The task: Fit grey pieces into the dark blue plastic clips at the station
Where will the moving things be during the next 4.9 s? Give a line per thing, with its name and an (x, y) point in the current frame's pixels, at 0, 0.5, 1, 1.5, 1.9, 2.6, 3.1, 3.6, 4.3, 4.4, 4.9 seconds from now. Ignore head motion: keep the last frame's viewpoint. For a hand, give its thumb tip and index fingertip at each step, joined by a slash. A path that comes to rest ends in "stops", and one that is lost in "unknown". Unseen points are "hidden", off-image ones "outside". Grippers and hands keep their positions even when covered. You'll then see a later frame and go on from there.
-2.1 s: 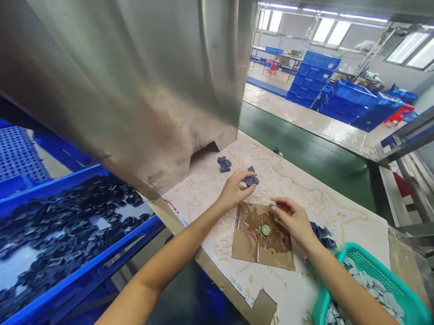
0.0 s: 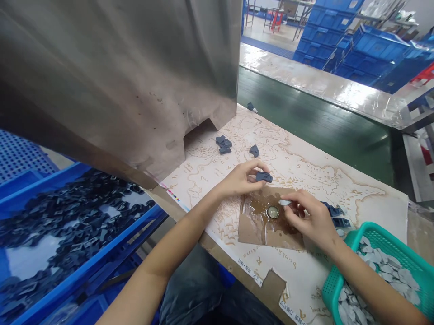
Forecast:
dark blue plastic clip: (264, 177) (277, 193) (276, 193) (279, 191) (276, 192) (273, 115) stops
dark blue plastic clip: (224, 150) (224, 150) (224, 150) (224, 150) (224, 150) (235, 153) (254, 166) (256, 168) (253, 164) stops
small grey piece: (284, 202) (291, 197) (287, 198) (289, 196) (287, 197) (277, 119) stops
small grey piece: hidden hidden hidden hidden hidden hidden hidden hidden (365, 242) (344, 232) (295, 204)
left hand: (265, 184)/(268, 176) (273, 200)/(275, 193) (273, 200)/(277, 195) (277, 198)/(281, 193) (277, 198)/(282, 182) (239, 156)/(240, 150) (256, 169)/(256, 163) (260, 174)/(259, 171) (256, 168)/(258, 170) stops
right hand: (288, 204)/(280, 202) (291, 200)/(286, 195) (288, 200)/(283, 195) (290, 199)/(285, 196) (291, 199)/(286, 196) (381, 179)/(385, 186) (358, 248)/(354, 245) (358, 260)/(349, 250) (360, 249)/(358, 230) (338, 236)/(338, 217) (295, 206)/(287, 198)

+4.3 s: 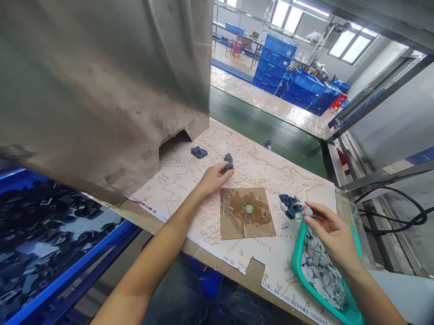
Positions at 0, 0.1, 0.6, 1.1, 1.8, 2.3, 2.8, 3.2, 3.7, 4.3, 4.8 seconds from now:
dark blue plastic clip: (229, 167) (228, 167) (228, 167) (230, 169) (235, 177) (256, 185) (261, 180) (258, 176) (268, 189) (270, 190) (268, 192)
small grey piece: (307, 211) (295, 208) (262, 192) (264, 191) (255, 200) (271, 190) (279, 184) (274, 191) (282, 191) (278, 190) (274, 192)
left hand: (232, 171)/(233, 173) (231, 170)/(232, 173) (232, 171)/(232, 173) (232, 173)/(232, 175) (238, 170)/(234, 175) (255, 185)/(246, 185) (254, 189)/(255, 182) (253, 183)/(248, 177) (254, 196)/(251, 197) (256, 198)/(254, 202) (257, 199)/(257, 198)
right hand: (305, 215)/(304, 205) (292, 210)/(291, 198) (264, 195)/(258, 192) (262, 196)/(264, 195) (252, 205)/(251, 205) (267, 195)/(270, 198) (271, 190)/(266, 188) (259, 199)/(257, 200) (266, 200)/(263, 198) (262, 201)/(260, 201) (261, 202)/(260, 203)

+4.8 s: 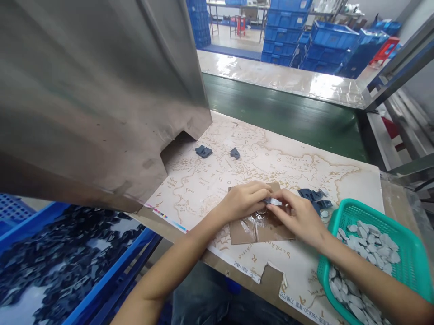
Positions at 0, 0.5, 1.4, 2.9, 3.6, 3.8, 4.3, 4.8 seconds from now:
dark blue plastic clip: (268, 200) (219, 110) stops
dark blue plastic clip: (200, 150) (200, 150) (200, 157) (240, 166) (241, 166) (241, 167) (246, 177) (256, 184)
small grey piece: (275, 201) (220, 114) stops
small grey piece: hidden hidden hidden (271, 201) (269, 208) (270, 206) (266, 212) (274, 196)
left hand: (267, 201)/(268, 198) (207, 158)/(208, 149) (205, 156)/(203, 154) (245, 170)/(241, 166) (245, 171)/(244, 163) (244, 170)/(244, 162) (247, 183)/(246, 175) (261, 190)/(259, 184)
right hand: (272, 204)/(272, 204) (317, 138)/(323, 144) (352, 233)/(347, 234) (268, 204)/(264, 196) (263, 207)/(262, 211) (264, 206)/(266, 208) (263, 213)/(266, 217) (275, 190)/(279, 195)

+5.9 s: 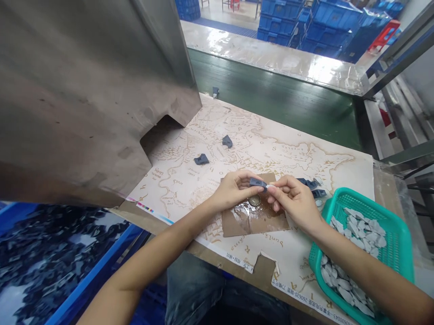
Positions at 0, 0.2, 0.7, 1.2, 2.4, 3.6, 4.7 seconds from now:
dark blue plastic clip: (258, 183) (258, 187) (289, 149) (253, 109) stops
dark blue plastic clip: (201, 160) (201, 160) (201, 160) (208, 154) (227, 159) (230, 161) (255, 186)
small grey piece: (270, 187) (268, 190) (301, 150) (259, 113) stops
small grey piece: hidden hidden hidden hidden (352, 220) (253, 199) (273, 185)
left hand: (266, 191)/(264, 185) (267, 194)/(265, 187) (218, 151)/(214, 144) (206, 158)/(209, 156) (234, 162)/(233, 165) (233, 165)/(235, 166) (255, 188)/(260, 183)
right hand: (267, 187)/(271, 191) (265, 189)/(269, 194) (298, 141)/(304, 152) (337, 124)/(338, 126) (345, 217)/(340, 212) (252, 193)/(266, 201) (271, 174)/(281, 185)

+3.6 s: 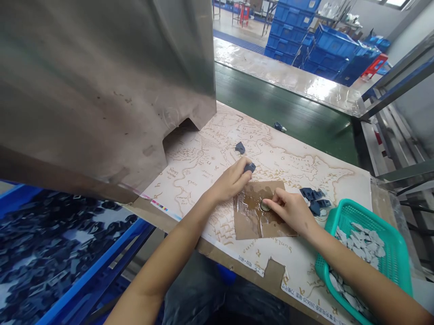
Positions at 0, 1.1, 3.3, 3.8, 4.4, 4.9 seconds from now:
dark blue plastic clip: (250, 168) (279, 194) hidden hidden (295, 123) (295, 123)
dark blue plastic clip: (240, 148) (240, 148) hidden (239, 139) (238, 151) (234, 156)
small grey piece: (266, 205) (300, 196) hidden hidden (301, 130) (301, 130)
small grey piece: hidden hidden hidden hidden (347, 217) (295, 207)
left hand: (250, 171)/(251, 172) (269, 194)/(275, 190) unknown
right hand: (264, 199)/(277, 207) (288, 183)/(293, 193) unknown

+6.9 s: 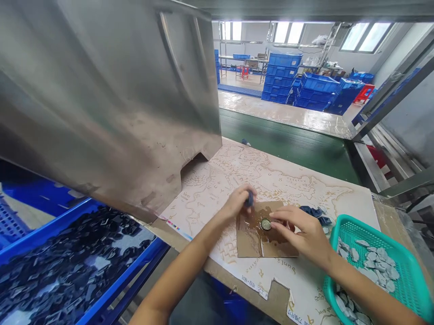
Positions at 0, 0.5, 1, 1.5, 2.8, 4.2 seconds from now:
dark blue plastic clip: (249, 200) (263, 211) (266, 220) (244, 198) hidden (263, 219)
small grey piece: (271, 219) (270, 220) (270, 221) (264, 225) (299, 210) (270, 220)
left hand: (251, 197)/(255, 195) (277, 214)/(274, 220) (271, 220)/(273, 223) (253, 187)/(254, 192) (257, 195)/(258, 197) (278, 230)/(276, 231)
right hand: (274, 221)/(268, 219) (276, 216)/(268, 214) (276, 219)/(273, 223) (267, 231)/(264, 226) (301, 210)/(295, 212) (269, 219)/(291, 223)

